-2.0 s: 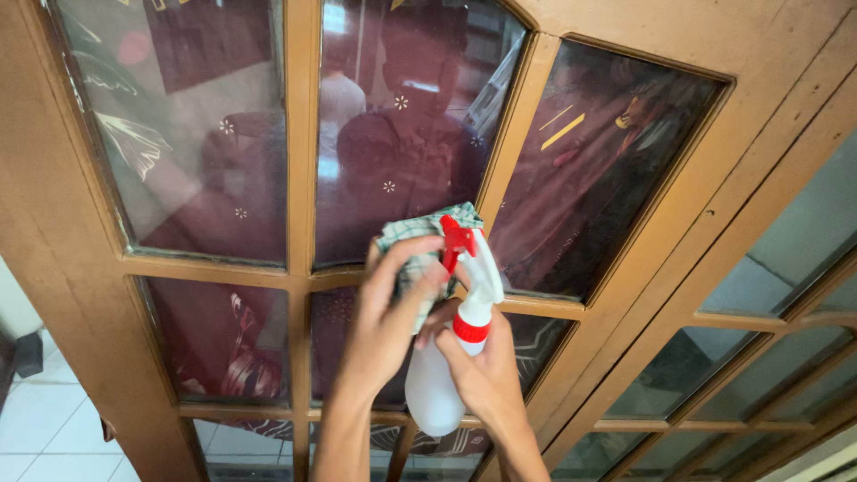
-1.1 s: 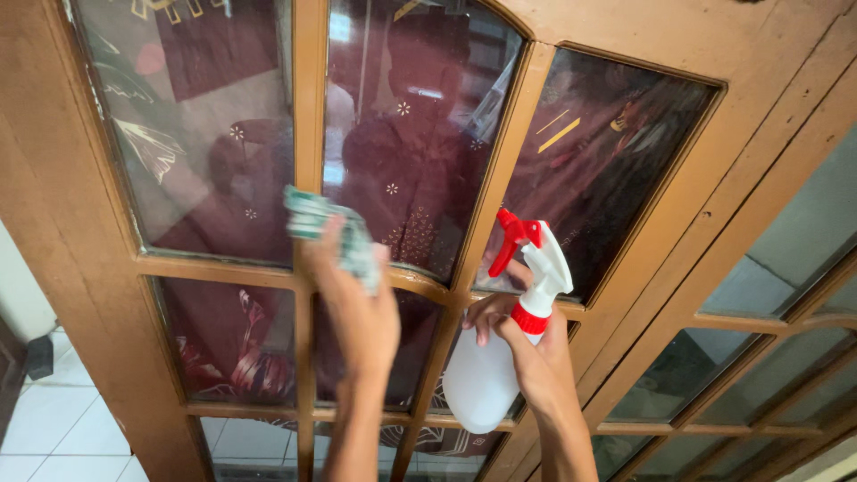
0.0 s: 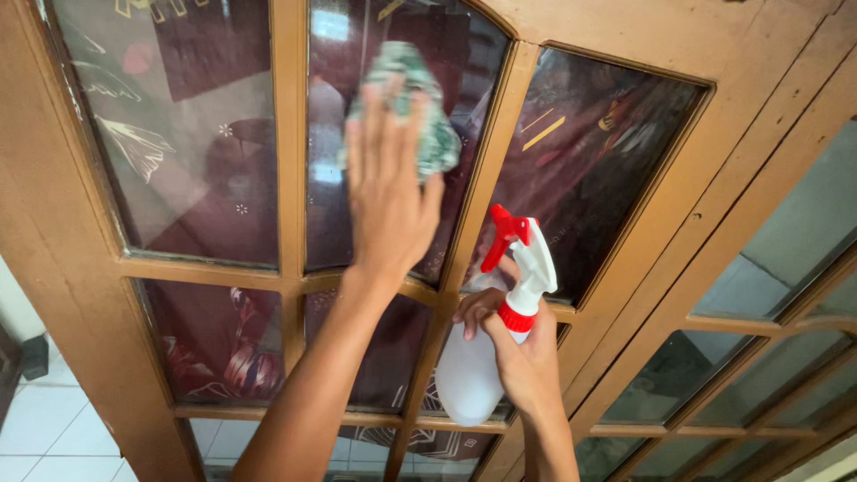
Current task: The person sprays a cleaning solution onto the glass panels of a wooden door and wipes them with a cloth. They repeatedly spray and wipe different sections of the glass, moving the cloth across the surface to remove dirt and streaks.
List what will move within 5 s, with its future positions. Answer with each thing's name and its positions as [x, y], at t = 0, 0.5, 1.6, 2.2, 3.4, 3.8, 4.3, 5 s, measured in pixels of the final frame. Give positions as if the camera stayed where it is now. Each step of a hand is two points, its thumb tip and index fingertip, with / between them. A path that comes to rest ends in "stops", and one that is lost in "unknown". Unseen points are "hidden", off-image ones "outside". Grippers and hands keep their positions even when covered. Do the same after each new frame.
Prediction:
white spray bottle with red trigger: [497, 335] [497, 333] [527, 329] [507, 331] [520, 331] [510, 333] [489, 341] [485, 344]
green and white checkered cloth: [402, 114] [476, 97] [467, 83] [372, 138] [469, 89] [444, 248] [446, 141] [346, 105]
left hand: [434, 168]/[415, 96] [492, 157]/[502, 79] [478, 132]/[489, 65] [392, 181]/[371, 117] [490, 131]/[498, 79] [445, 289]/[462, 240] [469, 192]/[473, 127] [374, 161]/[343, 82]
right hand: [480, 308]/[497, 250] [481, 307]/[500, 254] [514, 300]/[534, 249] [490, 305]/[512, 250] [504, 308]/[529, 253] [495, 308]/[515, 257] [481, 309]/[502, 258] [470, 318]/[487, 260]

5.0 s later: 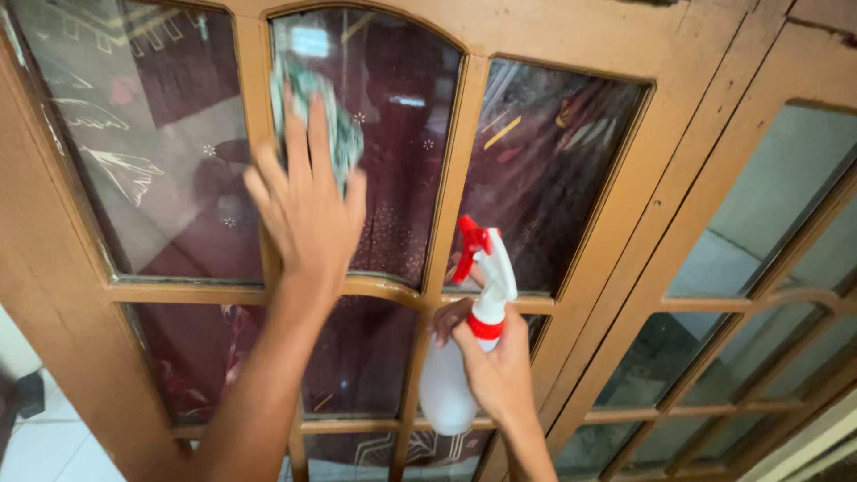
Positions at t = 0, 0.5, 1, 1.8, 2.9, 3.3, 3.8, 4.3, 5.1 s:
white spray bottle with red trigger: [467, 343] [464, 346] [470, 344] [479, 341] [495, 335] [471, 343] [451, 345] [471, 334] [488, 329]
green and white checkered cloth: [315, 120] [333, 98] [389, 188] [337, 115] [344, 225] [396, 266] [321, 193] [346, 255] [408, 167]
left hand: [348, 172]/[309, 98] [368, 159]/[348, 83] [408, 234]/[418, 171] [392, 152]/[356, 93] [384, 257]/[359, 210] [402, 311]/[416, 257] [357, 236]/[323, 176] [376, 292]/[344, 238] [425, 213]/[428, 165]
right hand: [451, 319]/[465, 261] [447, 322]/[462, 266] [451, 321]/[465, 266] [460, 318]/[476, 258] [476, 307]/[495, 248] [451, 321]/[464, 266] [428, 328]/[442, 269] [451, 312]/[464, 259] [473, 305]/[483, 249]

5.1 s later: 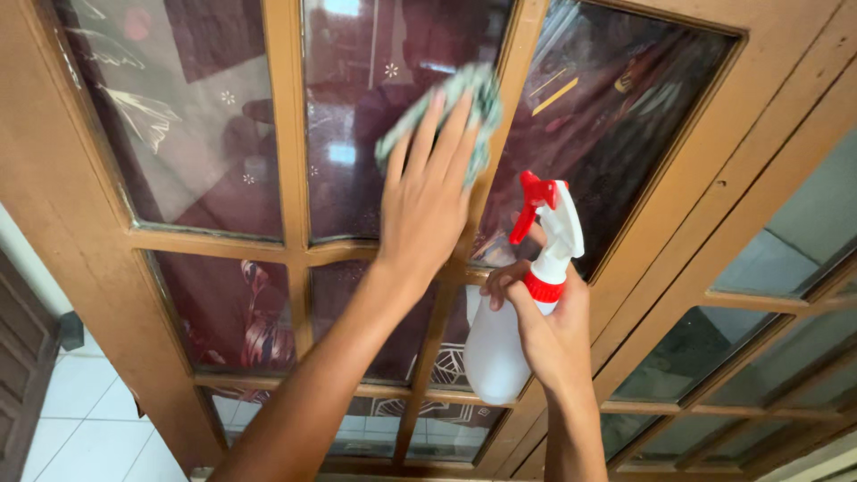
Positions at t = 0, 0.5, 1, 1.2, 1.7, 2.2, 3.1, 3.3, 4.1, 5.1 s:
white spray bottle with red trigger: [522, 305] [516, 309] [479, 328] [477, 317] [547, 197] [511, 206] [509, 270] [498, 295] [501, 308] [487, 319]
green and white checkered cloth: [449, 123] [447, 165] outside [355, 30] [419, 22] outside [434, 91] [364, 50] [360, 203] [388, 222]
left hand: [462, 177]/[471, 122] [452, 214]/[470, 161] [438, 78]/outside [383, 105]/[347, 19] [452, 97]/[422, 7] [428, 78]/outside [458, 143]/[465, 72] [429, 101]/[405, 25] [405, 244]/[390, 180] [412, 263]/[415, 205]
right hand: [509, 278]/[524, 219] [499, 278]/[520, 218] [459, 308]/[465, 286] [461, 292]/[478, 239] [530, 164]/[548, 99] [495, 174]/[507, 113] [494, 237]/[504, 192] [487, 264]/[509, 206] [496, 276]/[522, 220] [469, 294]/[480, 248]

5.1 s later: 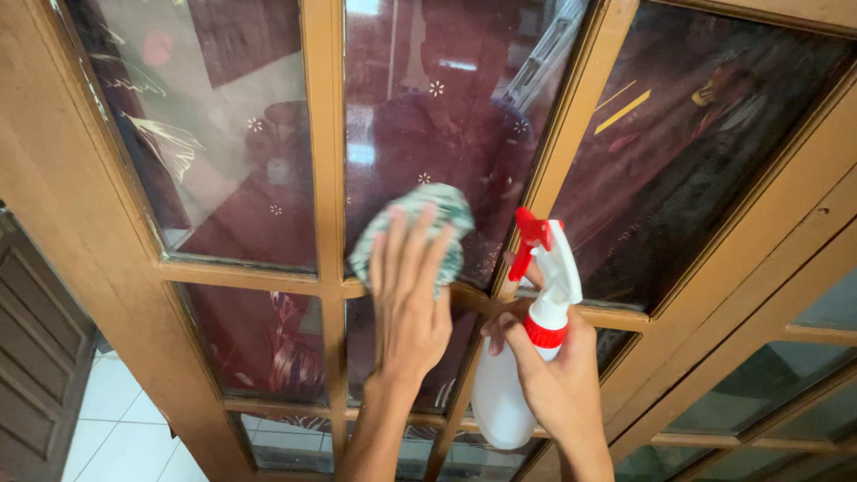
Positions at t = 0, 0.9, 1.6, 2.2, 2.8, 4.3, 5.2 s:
white spray bottle with red trigger: [526, 345] [518, 344] [530, 340] [518, 342] [338, 353] [340, 355] [367, 350]
green and white checkered cloth: [412, 238] [413, 250] [397, 240] [390, 230] [95, 254] [242, 236] [164, 222]
left hand: [439, 283]/[443, 220] [452, 287]/[450, 237] [434, 277]/[412, 219] [424, 275]/[406, 210] [167, 284]/[58, 231] [284, 270]/[253, 226] [215, 238]/[149, 192]
right hand: [505, 317]/[515, 266] [494, 311]/[503, 266] [509, 305]/[524, 261] [491, 314]/[503, 264] [307, 334]/[299, 275] [316, 332]/[316, 280] [344, 330]/[348, 268]

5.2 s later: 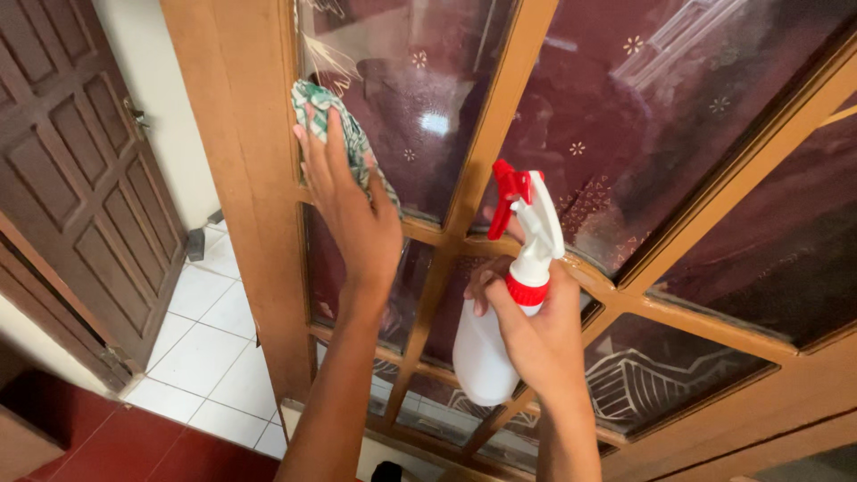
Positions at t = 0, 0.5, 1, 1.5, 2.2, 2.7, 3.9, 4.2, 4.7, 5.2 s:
white spray bottle with red trigger: [508, 305] [518, 302] [497, 300] [493, 300] [500, 306] [498, 302] [542, 301] [539, 321] [477, 297] [335, 299]
green and white checkered cloth: [341, 141] [458, 70] [431, 35] [407, 23] outside [311, 38] [447, 191] [477, 245] [516, 210] [471, 251]
left hand: [377, 166]/[338, 109] [460, 135]/[483, 50] [427, 106]/[455, 29] [416, 97]/[427, 7] [456, 25]/outside [350, 89]/[320, 2] [431, 189]/[449, 135] [473, 205]/[511, 160] [522, 262]/[461, 177] [330, 218]/[361, 201]
right hand: [489, 281]/[503, 220] [496, 270]/[513, 216] [474, 261]/[497, 213] [472, 256]/[495, 209] [484, 257]/[506, 206] [479, 257]/[503, 209] [546, 281]/[539, 218] [564, 304]/[517, 237] [451, 289]/[472, 223] [492, 256]/[546, 194]

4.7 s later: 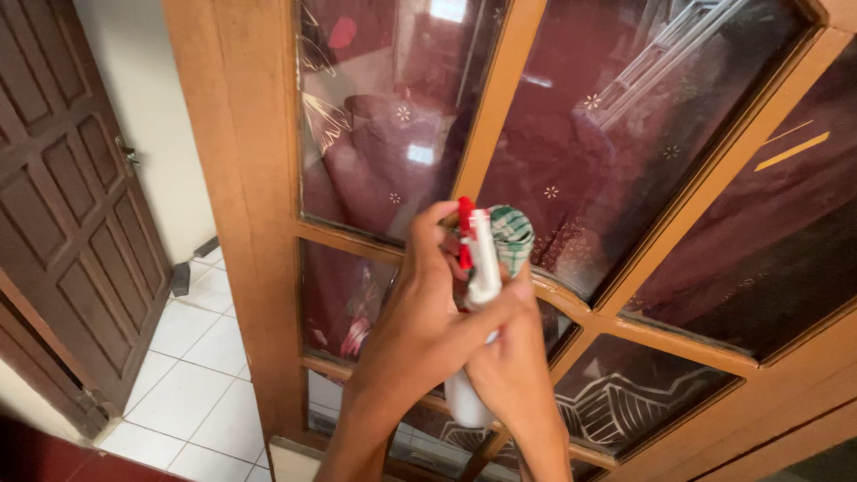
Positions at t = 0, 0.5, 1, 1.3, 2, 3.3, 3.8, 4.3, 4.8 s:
white spray bottle with red trigger: [474, 321] [339, 327] [313, 303] [298, 297] [224, 292] [214, 293] [223, 296] [217, 295] [239, 297]
green and white checkered cloth: [508, 238] [467, 277] [570, 183] outside [378, 47] outside [311, 147] [327, 145] outside
left hand: [516, 289]/[456, 209] [334, 250]/[363, 233] [299, 240]/[329, 219] [287, 235]/[310, 211] [224, 227]/[241, 204] [211, 218]/[228, 212] [222, 226]/[234, 221] [212, 224]/[226, 216] [243, 226]/[251, 227]
right hand: [448, 314]/[466, 250] [486, 282]/[535, 224] [551, 174]/[606, 153] [434, 77]/outside [318, 106]/[317, 25] [260, 34]/outside [285, 200]/[257, 141] [298, 196]/[279, 138] [317, 65]/outside

